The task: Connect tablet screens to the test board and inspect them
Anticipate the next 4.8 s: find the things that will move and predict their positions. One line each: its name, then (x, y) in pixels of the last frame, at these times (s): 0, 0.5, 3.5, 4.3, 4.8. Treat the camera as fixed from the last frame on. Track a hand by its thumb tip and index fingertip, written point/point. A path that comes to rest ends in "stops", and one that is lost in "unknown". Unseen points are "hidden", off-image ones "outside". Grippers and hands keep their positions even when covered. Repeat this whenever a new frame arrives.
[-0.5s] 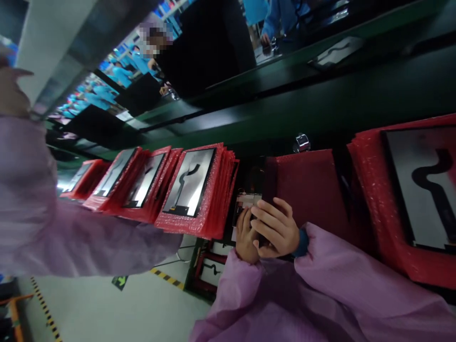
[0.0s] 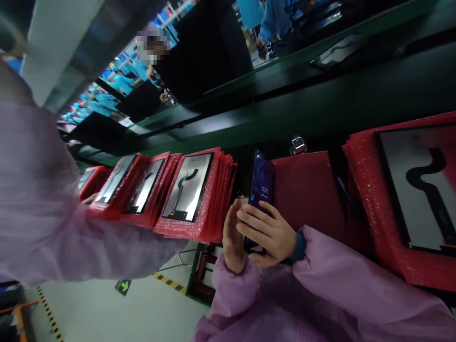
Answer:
left hand: (228, 236)/(235, 209) (230, 224)/(233, 196) (237, 229)/(236, 200) unknown
right hand: (250, 259)/(237, 227) (256, 224)/(255, 192) (279, 192)/(281, 176) (252, 267)/(236, 222) (248, 249)/(239, 221)

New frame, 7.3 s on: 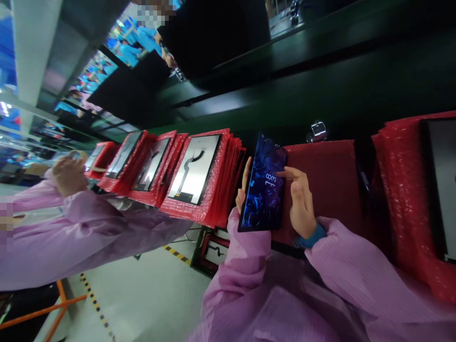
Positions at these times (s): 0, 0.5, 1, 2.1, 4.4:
tablet screen with ribbon cable: (264, 183) (264, 197) (264, 214) (268, 203) (267, 204)
right hand: (295, 184)/(285, 170) (272, 220)/(269, 181) (256, 228)/(248, 207) (258, 237)/(259, 212) (253, 249)/(247, 211)

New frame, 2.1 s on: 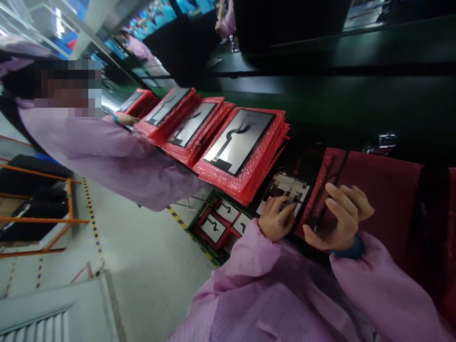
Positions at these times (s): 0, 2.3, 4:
tablet screen with ribbon cable: (332, 198) (329, 198) (339, 188)
left hand: (292, 210)/(296, 203) (316, 215)/(325, 179) (291, 214)/(298, 203)
right hand: (299, 226)/(328, 202) (295, 236)/(312, 197) (304, 227)/(305, 202)

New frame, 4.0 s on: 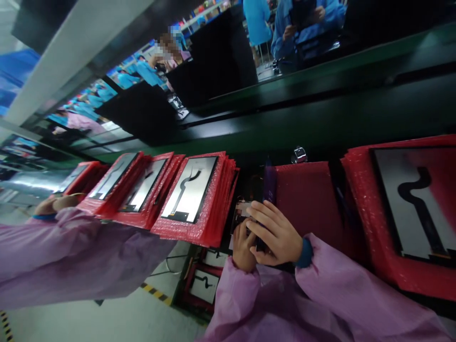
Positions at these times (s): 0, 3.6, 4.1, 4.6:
tablet screen with ribbon cable: (269, 204) (256, 218) (254, 209) (269, 213)
left hand: (257, 236)/(260, 223) (249, 193)/(261, 168) (243, 192)/(253, 172) (256, 223)/(262, 207)

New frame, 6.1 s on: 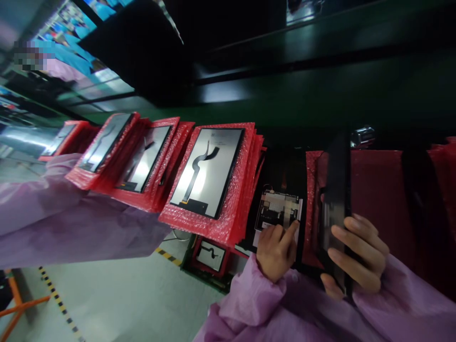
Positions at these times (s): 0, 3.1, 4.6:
tablet screen with ribbon cable: hidden (318, 210) (330, 242)
left hand: (290, 235)/(296, 221) (315, 194)/(323, 152) (303, 230)/(299, 215)

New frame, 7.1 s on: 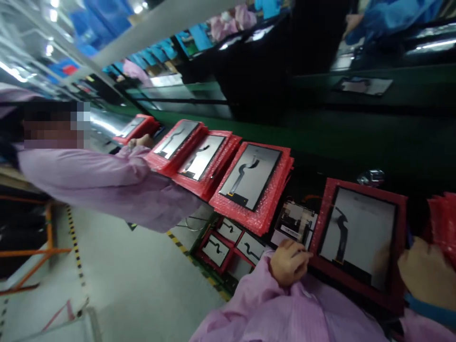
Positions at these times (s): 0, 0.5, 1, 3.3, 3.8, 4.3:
blue pen: hidden (357, 256) (377, 279) (440, 281) outside (442, 271)
left hand: (307, 259)/(313, 255) (346, 279)/(339, 268) (348, 288)/(339, 291) (310, 238)/(314, 232) (322, 251)/(323, 252) (305, 245)/(307, 245)

